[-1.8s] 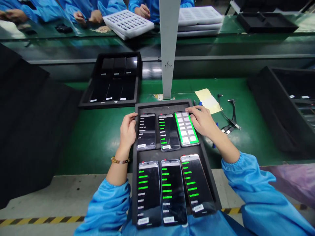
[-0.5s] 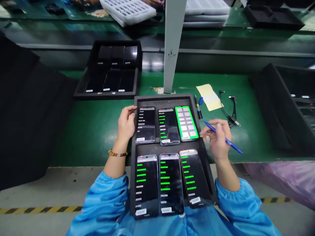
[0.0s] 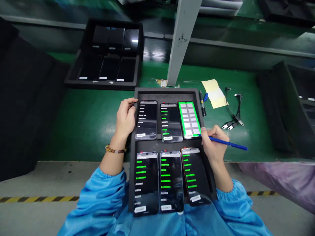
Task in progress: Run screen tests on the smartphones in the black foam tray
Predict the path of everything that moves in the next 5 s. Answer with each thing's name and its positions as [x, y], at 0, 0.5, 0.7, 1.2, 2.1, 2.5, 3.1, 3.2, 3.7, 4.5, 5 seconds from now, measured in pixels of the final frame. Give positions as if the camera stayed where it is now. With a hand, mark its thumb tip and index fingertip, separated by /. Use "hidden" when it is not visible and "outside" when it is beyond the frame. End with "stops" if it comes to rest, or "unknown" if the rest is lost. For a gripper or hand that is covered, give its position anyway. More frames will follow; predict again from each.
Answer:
blue stylus pen: [222, 142] [218, 141] [220, 142] [226, 143] [187, 146] [190, 146] [148, 152] [140, 150] [131, 147] hidden [222, 121]
right hand: [167, 130]/[174, 143] [165, 133]/[173, 145] [166, 132]/[174, 144] [166, 132]/[174, 145] [143, 138]/[153, 148] [144, 137]/[154, 146] [116, 139]/[129, 145] [114, 137]/[126, 143] [113, 136]/[123, 143] [134, 125]/[144, 131] [175, 126]/[169, 116]

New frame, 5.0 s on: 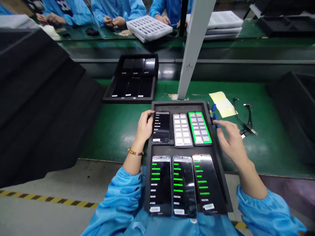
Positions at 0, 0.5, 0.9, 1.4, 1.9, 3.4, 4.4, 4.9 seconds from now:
right hand: [183, 133]/[177, 124] [143, 124]/[134, 119] [152, 153]/[137, 145] [166, 159]/[151, 149] [162, 141]/[152, 133] [160, 155]/[145, 146] [149, 142]/[138, 135] [148, 137]/[139, 129]

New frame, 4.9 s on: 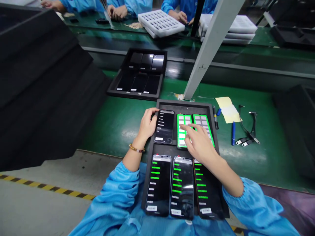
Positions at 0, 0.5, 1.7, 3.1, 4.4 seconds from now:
right hand: [152, 139]/[144, 130] [152, 136]/[144, 126] [154, 128]/[146, 120] [174, 132]/[165, 123] [178, 152]/[167, 142]

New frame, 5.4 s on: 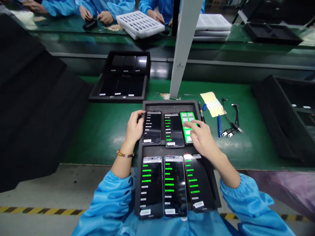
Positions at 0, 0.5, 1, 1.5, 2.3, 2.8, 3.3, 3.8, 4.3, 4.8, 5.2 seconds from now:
left hand: [104, 121]/[108, 116] [104, 121]/[108, 116] [104, 121]/[108, 116] [104, 121]/[108, 115] [107, 125]/[112, 121] [104, 125]/[111, 123] [104, 125]/[112, 126] [106, 126]/[112, 122] [106, 126]/[113, 125] [105, 125]/[111, 120] [107, 126]/[112, 121]
right hand: [157, 136]/[148, 127] [157, 131]/[147, 122] [155, 126]/[147, 117] [166, 123]/[162, 115] [170, 123]/[163, 117] [170, 123]/[163, 117] [167, 124]/[157, 122] [152, 134]/[142, 129] [164, 129]/[154, 128] [161, 124]/[154, 119] [148, 136]/[138, 132]

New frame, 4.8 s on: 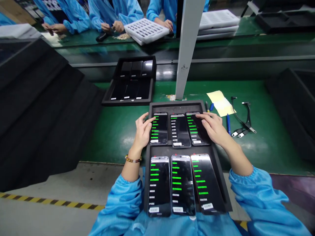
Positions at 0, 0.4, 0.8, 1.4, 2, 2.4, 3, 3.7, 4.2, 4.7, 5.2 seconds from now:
left hand: [113, 126]/[118, 122] [114, 127]/[118, 122] [114, 128]/[120, 124] [111, 128]/[119, 128] [111, 129]/[119, 127] [111, 129]/[119, 127] [110, 128]/[116, 123] [119, 133]/[119, 123] [121, 114]/[124, 112] [120, 110]/[123, 112] [124, 121]/[123, 114]
right hand: [168, 124]/[161, 119] [154, 136]/[145, 133] [159, 146]/[148, 143] [167, 137]/[156, 132] [174, 133]/[165, 128] [154, 135]/[145, 131] [162, 134]/[156, 125] [155, 153]/[156, 133] [127, 153]/[124, 136] [125, 139]/[126, 119] [126, 152]/[118, 136]

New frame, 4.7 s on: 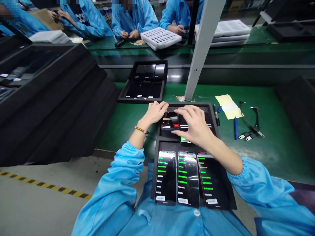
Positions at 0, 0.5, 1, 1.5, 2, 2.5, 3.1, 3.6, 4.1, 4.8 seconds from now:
black smartphone: [171, 121] [168, 126] [170, 126] [170, 125] [172, 130] stops
black smartphone: [185, 132] [185, 132] [185, 132] [185, 132] [185, 132] [195, 121] [191, 130] stops
black smartphone: [205, 123] [205, 123] [205, 123] [205, 123] [205, 123] [205, 123] [211, 130] [215, 125] [209, 129] [209, 129]
left hand: [131, 108]/[133, 110] [134, 118]/[133, 112] [135, 127]/[134, 114] [132, 112]/[133, 113] [133, 110]/[132, 113] [148, 110]/[148, 113] [149, 112]/[148, 113] [140, 112]/[142, 113] [122, 146]/[127, 139] [122, 131]/[127, 128]
right hand: [136, 133]/[138, 114] [135, 146]/[129, 130] [151, 148]/[155, 127] [134, 139]/[134, 121] [135, 148]/[131, 133] [156, 130]/[158, 110] [158, 148]/[156, 133] [175, 136]/[173, 125] [165, 147]/[158, 139] [179, 137]/[172, 131]

